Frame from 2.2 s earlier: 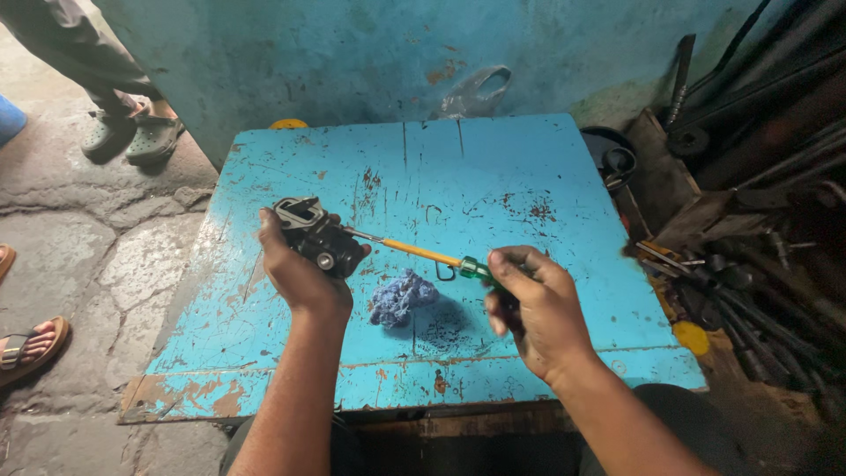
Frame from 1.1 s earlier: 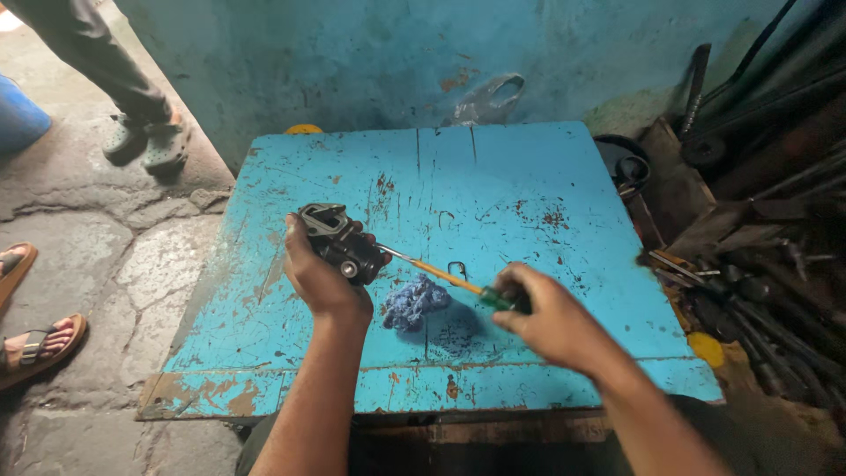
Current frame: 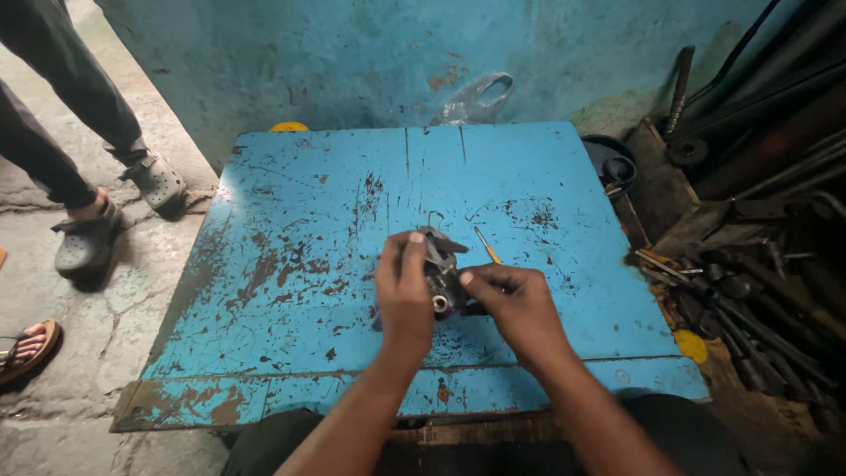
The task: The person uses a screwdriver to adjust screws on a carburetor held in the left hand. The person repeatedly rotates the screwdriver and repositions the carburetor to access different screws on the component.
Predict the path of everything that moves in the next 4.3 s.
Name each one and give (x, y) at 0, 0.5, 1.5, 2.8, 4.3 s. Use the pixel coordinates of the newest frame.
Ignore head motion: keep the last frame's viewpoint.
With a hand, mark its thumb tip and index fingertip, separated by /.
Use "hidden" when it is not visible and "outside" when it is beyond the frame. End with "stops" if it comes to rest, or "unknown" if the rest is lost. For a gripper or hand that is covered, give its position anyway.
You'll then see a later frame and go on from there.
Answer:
dark metal carburetor: (440, 275) (449, 282) stops
left hand: (414, 238)/(429, 242) (435, 247)/(443, 253) (450, 247)/(451, 254) stops
right hand: (467, 279)/(459, 281) (469, 291)/(465, 289) (475, 289)/(465, 293) stops

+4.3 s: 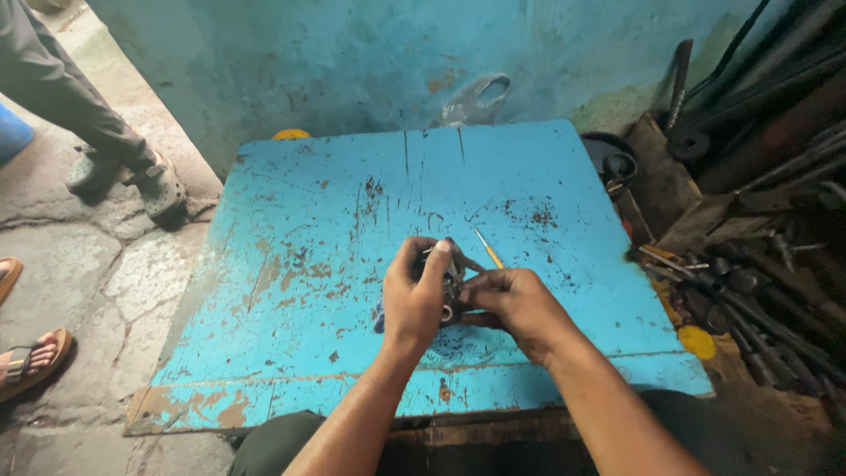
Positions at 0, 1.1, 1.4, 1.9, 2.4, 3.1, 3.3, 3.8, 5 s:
dark metal carburetor: (448, 284) (446, 285) (447, 285) (448, 291) (447, 289) (445, 287) (418, 267) (395, 266) (351, 247)
yellow screwdriver with green handle: (497, 260) (497, 260) (497, 260) (497, 260) (497, 260) (497, 260) (497, 260) (497, 260) (460, 279)
left hand: (442, 247)/(443, 255) (436, 248)/(439, 254) (439, 249)/(442, 255) (442, 251)/(449, 257) (441, 248)/(443, 256) (438, 246)/(434, 255) (409, 230)/(409, 238) (365, 229)/(383, 244) (326, 217)/(341, 216)
right hand: (466, 294)/(463, 297) (462, 294)/(459, 296) (465, 297)/(457, 300) (463, 306)/(461, 303) (462, 300)/(465, 300) (462, 302)/(453, 304) (486, 306)/(491, 302) (477, 283)/(483, 264) (494, 318)/(474, 287)

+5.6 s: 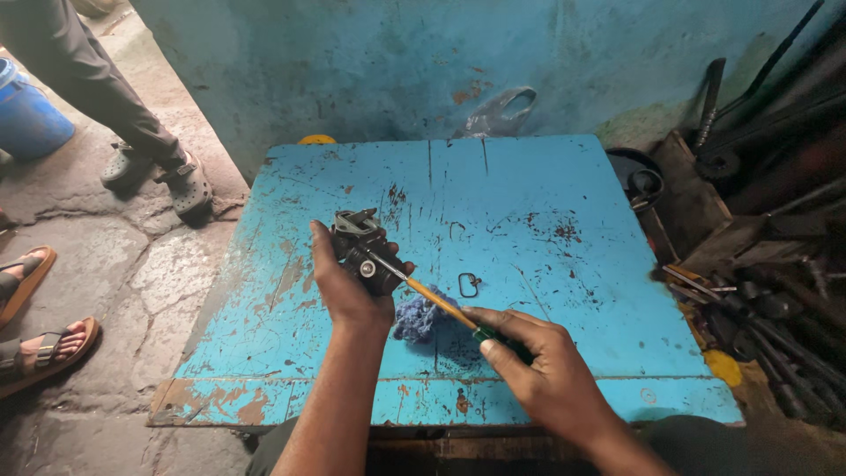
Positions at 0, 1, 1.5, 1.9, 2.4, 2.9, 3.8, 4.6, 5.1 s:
dark metal carburetor: (365, 250) (381, 251) (383, 251) (361, 247) (361, 245) (357, 245) (371, 247) stops
yellow screwdriver with green handle: (455, 313) (464, 323) (468, 324) (450, 326) (451, 324) (448, 320) (465, 315) (458, 329) (464, 328)
left hand: (310, 231)/(363, 220) (348, 226)/(361, 221) (353, 224)/(365, 219) (313, 221)/(349, 210) (309, 220)/(347, 209) (303, 223)/(346, 210) (318, 222)/(360, 213) stops
right hand: (484, 346)/(468, 314) (487, 354)/(467, 320) (476, 357)/(467, 311) (488, 343)/(465, 342) (472, 358)/(462, 324) (468, 363)/(472, 315) (473, 353)/(486, 311) (471, 361)/(476, 362) (483, 348)/(484, 359)

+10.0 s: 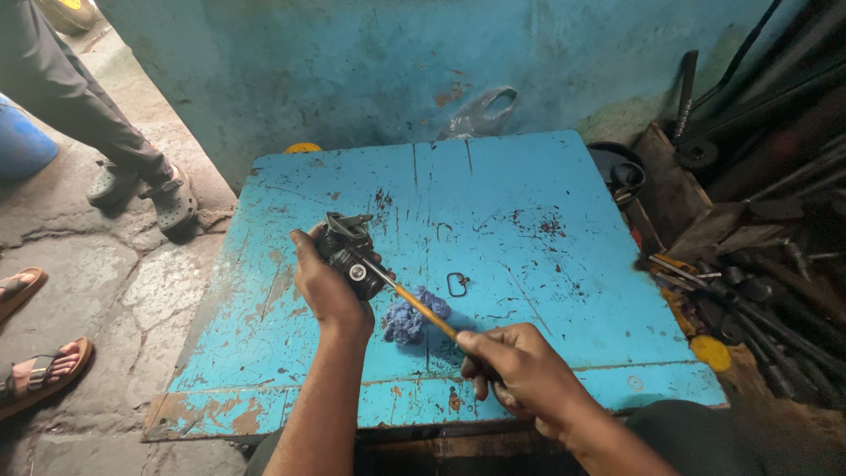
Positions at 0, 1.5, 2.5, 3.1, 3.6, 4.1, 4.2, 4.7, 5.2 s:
right hand: (467, 340)/(472, 372) (474, 336)/(474, 371) (476, 334)/(474, 360) (476, 328)/(474, 346) (479, 328)/(482, 347) (489, 334)/(475, 322) (486, 335)/(473, 317) (485, 328)/(468, 323) (477, 330)/(460, 374)

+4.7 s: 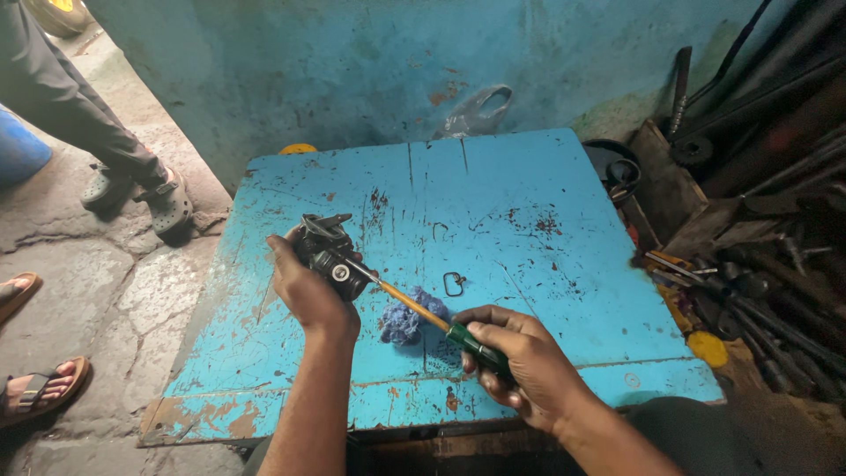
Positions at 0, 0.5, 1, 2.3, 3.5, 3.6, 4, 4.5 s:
dark metal carburetor: (330, 257) (337, 258) (339, 258) (359, 265) (464, 294) stops
yellow screwdriver with green handle: (436, 321) (436, 332) (435, 334) (479, 295) (508, 273) (510, 271) (503, 270) (497, 270)
left hand: (270, 241)/(309, 224) (276, 239)/(319, 222) (276, 239)/(321, 225) (304, 246)/(346, 234) (438, 261)/(463, 264) (436, 261)/(463, 262) (434, 260)/(458, 258) (423, 256)/(456, 260)
right hand: (474, 328)/(457, 322) (466, 330)/(450, 374) (461, 341)/(462, 381) (474, 349)/(478, 353) (489, 313)/(500, 323) (493, 313)/(498, 321) (485, 311)/(484, 323) (481, 312)/(478, 310)

